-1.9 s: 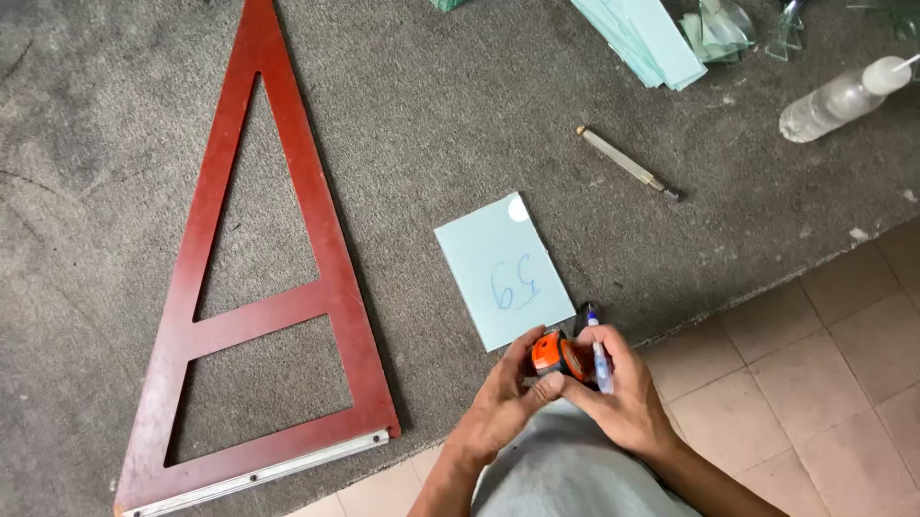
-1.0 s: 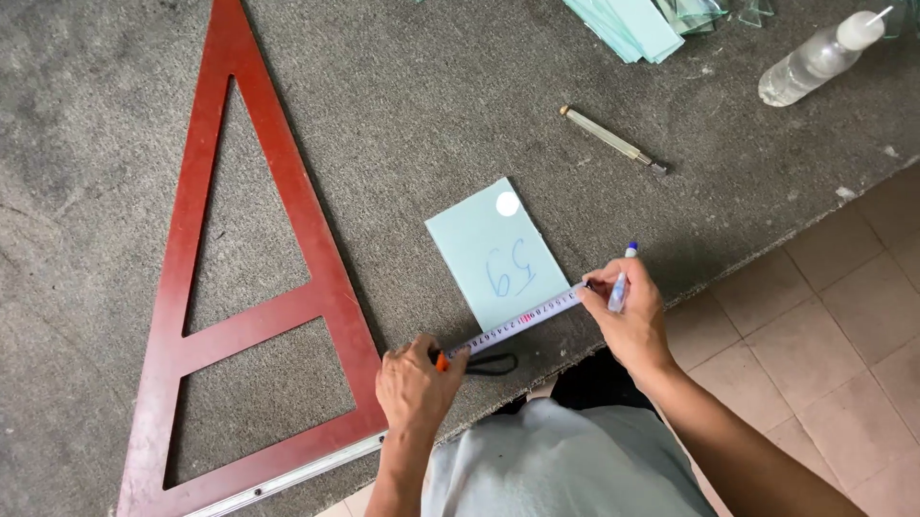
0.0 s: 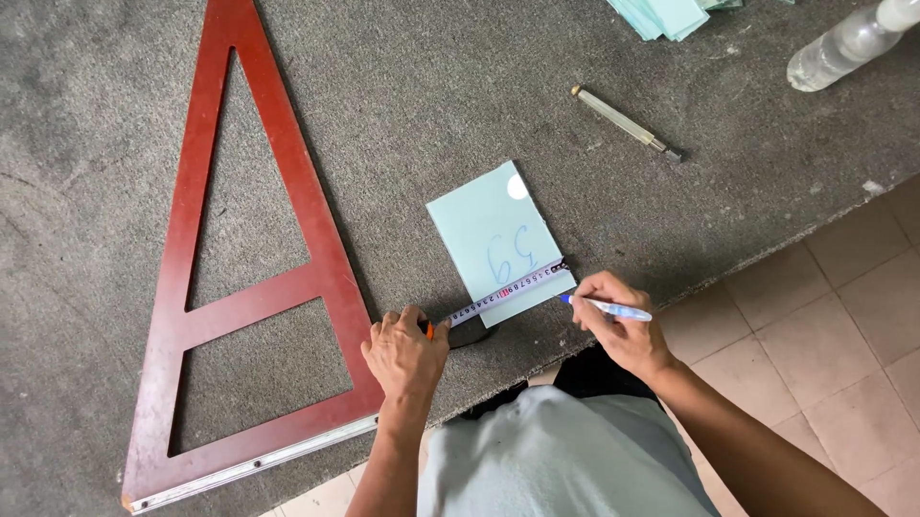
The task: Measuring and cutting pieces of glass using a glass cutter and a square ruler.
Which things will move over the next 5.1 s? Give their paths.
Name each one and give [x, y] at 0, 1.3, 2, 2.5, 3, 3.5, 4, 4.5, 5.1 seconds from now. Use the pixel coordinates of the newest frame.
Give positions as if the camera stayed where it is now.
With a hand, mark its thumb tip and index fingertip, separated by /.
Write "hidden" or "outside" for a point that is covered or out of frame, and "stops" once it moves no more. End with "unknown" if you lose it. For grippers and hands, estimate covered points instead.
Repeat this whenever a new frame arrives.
orange tape measure: [425, 329] [427, 332] [426, 334] [425, 335] [384, 256] [375, 258] [376, 262] stops
blue and white marker pen: [608, 307] [587, 313] [549, 332] [575, 338] [572, 290] [528, 230] [523, 226] [497, 245] [539, 246]
left hand: [444, 328]/[424, 325] [445, 331]/[426, 330] [447, 332]/[425, 329] [448, 333]/[428, 330] [405, 259]/[391, 253] [400, 260]/[381, 259] [400, 264]/[384, 263] [401, 265]/[386, 265] [407, 267]/[388, 268]
right hand: [574, 306]/[574, 302] [557, 310]/[553, 304] [525, 324]/[524, 318] [548, 326]/[544, 321] [545, 280]/[541, 270] [504, 227]/[503, 220] [506, 224]/[502, 218] [479, 244]/[475, 238] [515, 233]/[506, 233]

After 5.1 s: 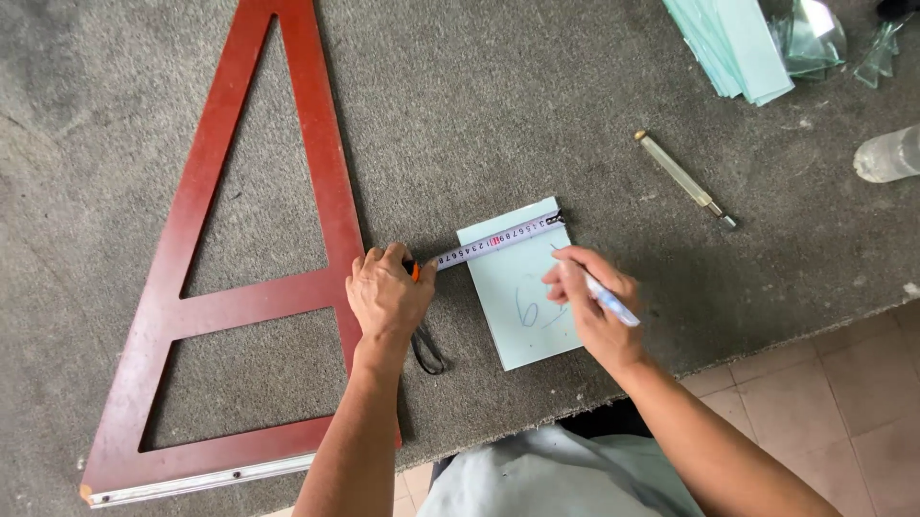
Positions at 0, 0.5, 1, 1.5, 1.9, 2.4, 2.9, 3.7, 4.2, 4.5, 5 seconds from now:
orange tape measure: [411, 269] [678, 270] [786, 237] [796, 217] stops
blue and white marker pen: [599, 292] [697, 292] [778, 182] [723, 154] stops
red triangular square ruler: [256, 303] [256, 303] [256, 303] [265, 289] [315, 271] [392, 243] [399, 240] [399, 247] [355, 273] [352, 281] [366, 270]
pen-style glass cutter: [686, 178] [686, 178] [686, 178] [673, 183] [603, 259] [590, 356] [596, 346] [587, 347] [633, 351] [636, 369] [564, 364]
left hand: [431, 269]/[409, 266] [638, 238]/[664, 264] [448, 431]/[395, 373] [341, 444]/[284, 396] [419, 419]/[379, 375] [462, 398]/[429, 355] [470, 391]/[429, 346] [480, 392]/[441, 334] [511, 397]/[494, 307] [512, 401]/[491, 322] [479, 405]/[432, 362]
right hand: [566, 266]/[554, 263] [660, 282]/[659, 248] [762, 218]/[789, 157] [676, 210]/[683, 183] [581, 277]/[576, 283] [554, 367]/[551, 372] [555, 356]/[553, 364] [554, 360]/[554, 368] [612, 322]/[585, 333] [604, 344]/[601, 364] [537, 379]/[536, 380]

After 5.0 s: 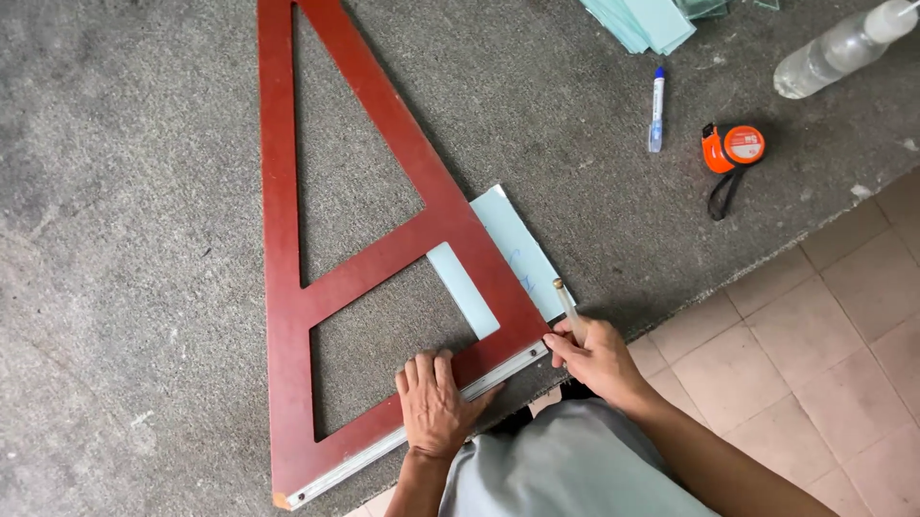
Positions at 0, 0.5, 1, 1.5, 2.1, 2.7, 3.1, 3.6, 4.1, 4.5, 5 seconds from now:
red triangular square ruler: [368, 269] [366, 264] [356, 277] [356, 275] [359, 278] [360, 279] [366, 277] [380, 263] [374, 267] [367, 275] [354, 287]
pen-style glass cutter: [572, 316] [569, 317] [601, 243] [534, 237] [491, 236] [536, 306] [597, 372] [577, 331] [572, 326] [601, 312] [499, 220]
left hand: [501, 385]/[447, 354] [496, 387]/[444, 353] [532, 374]/[484, 298] [520, 382]/[480, 299] [519, 387]/[478, 301] [519, 387]/[482, 300] [530, 374]/[488, 296] [490, 394]/[442, 363] [491, 399]/[440, 365] [508, 400]/[443, 338] [525, 388]/[467, 304]
right hand: [550, 343]/[550, 345] [545, 346]/[550, 346] [576, 242]/[560, 235] [501, 238]/[497, 211] [466, 232]/[470, 238] [512, 292]/[516, 292] [574, 358]/[580, 366] [559, 348]/[559, 347] [551, 344]/[552, 348] [578, 311]/[574, 321] [468, 230]/[467, 219]

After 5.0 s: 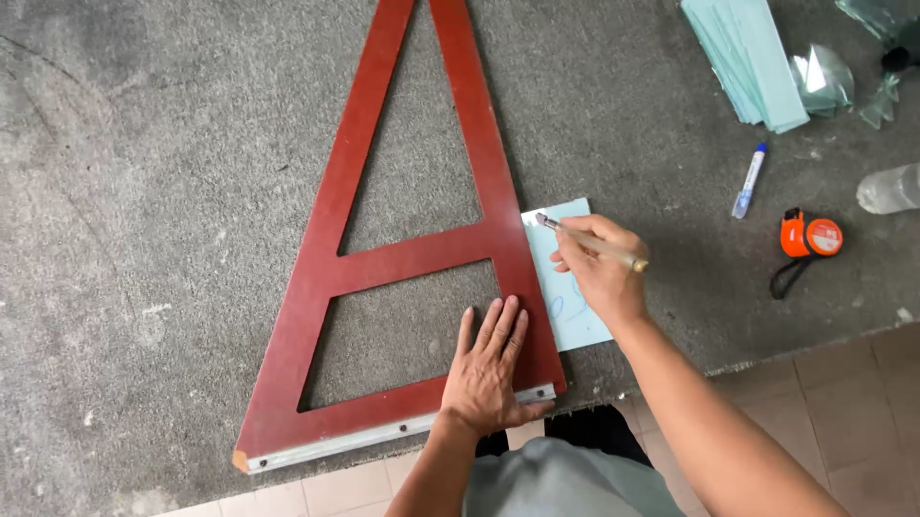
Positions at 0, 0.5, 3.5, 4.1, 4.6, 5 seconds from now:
red triangular square ruler: [411, 257] [417, 262] [852, 34] stops
pen-style glass cutter: [591, 241] [555, 248] [690, 222] stops
pale blue glass pane marked 59: [555, 280] [555, 280] [607, 331] [630, 365] [602, 392] [618, 377]
left hand: [547, 408]/[520, 310] [545, 404]/[522, 310] [324, 77]/[308, 43] [703, 316]/[721, 270] [684, 329]/[713, 290] [684, 318]/[713, 279]
right hand: [559, 240]/[559, 230] [536, 236]/[543, 246] [681, 329]/[651, 343] [713, 409]/[662, 393] [679, 430]/[623, 413] [730, 410]/[665, 398]

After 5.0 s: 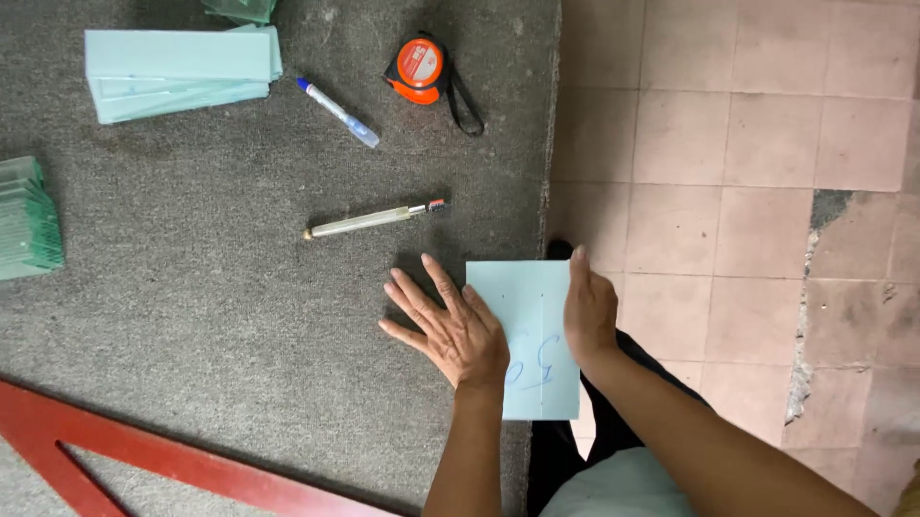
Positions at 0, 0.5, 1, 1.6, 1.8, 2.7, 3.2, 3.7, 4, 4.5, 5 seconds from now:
orange tape measure: [418, 69] [418, 69] [418, 69] [418, 69] [418, 69] [418, 69] [418, 69] [418, 69] [418, 69] [400, 205] [453, 471]
blue and white marker pen: [338, 112] [338, 112] [338, 112] [338, 112] [338, 112] [338, 112] [321, 180] [356, 202] [376, 129] [367, 178] [424, 421]
pale blue glass pane marked 59: [523, 340] [526, 354] [527, 358] [511, 364] [520, 371] [410, 455] [327, 475] [372, 425] [378, 422] [353, 439] [353, 439]
left hand: [464, 292]/[423, 261] [470, 308]/[426, 280] [468, 300]/[425, 270] [444, 284]/[394, 259] [444, 271]/[389, 254] [350, 478]/[343, 449] [361, 516]/[351, 506] [421, 442]/[385, 485] [422, 436]/[383, 481] [389, 447]/[366, 418] outside/[420, 516]
right hand: [581, 256]/[556, 302] [589, 274]/[566, 325] [567, 296]/[567, 347] [554, 282]/[563, 334] [553, 281]/[555, 339] [382, 352]/[422, 372] [349, 224]/[320, 222] [321, 226]/[307, 225] [372, 187]/[344, 180] [381, 293]/[331, 251] [415, 505]/[394, 510]

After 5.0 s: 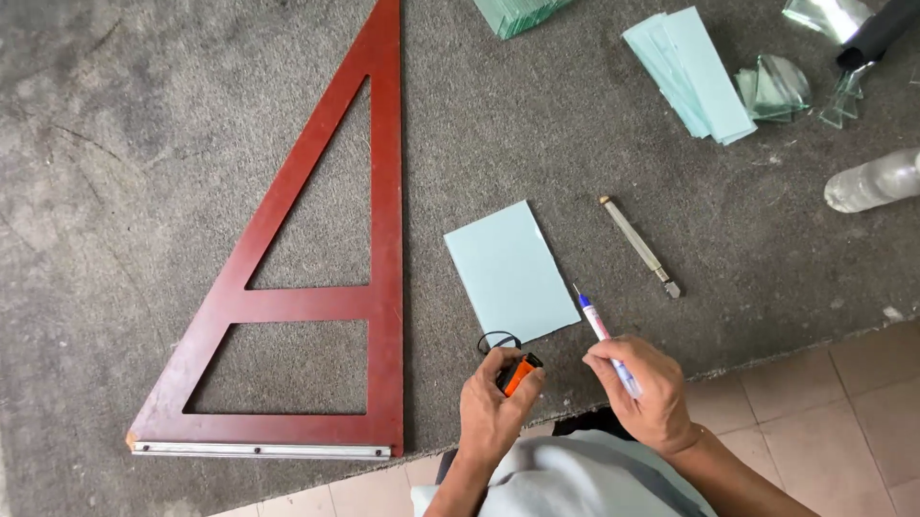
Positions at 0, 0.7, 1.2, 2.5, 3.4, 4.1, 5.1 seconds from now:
orange tape measure: [517, 373] [489, 382] [438, 359] [441, 358] [450, 362] [431, 270] [424, 277]
blue and white marker pen: [608, 345] [576, 334] [644, 294] [604, 336] [575, 343] [636, 316] [563, 252]
left hand: [537, 377]/[526, 361] [500, 384]/[480, 376] [455, 357]/[439, 353] [456, 359]/[438, 353] [459, 359]/[442, 353] [439, 271]/[425, 266] [434, 267]/[418, 260]
right hand: [589, 362]/[593, 348] [547, 375]/[554, 362] [628, 305]/[625, 283] [567, 335]/[569, 330] [537, 344]/[538, 340] [590, 310]/[591, 302] [532, 240]/[529, 232]

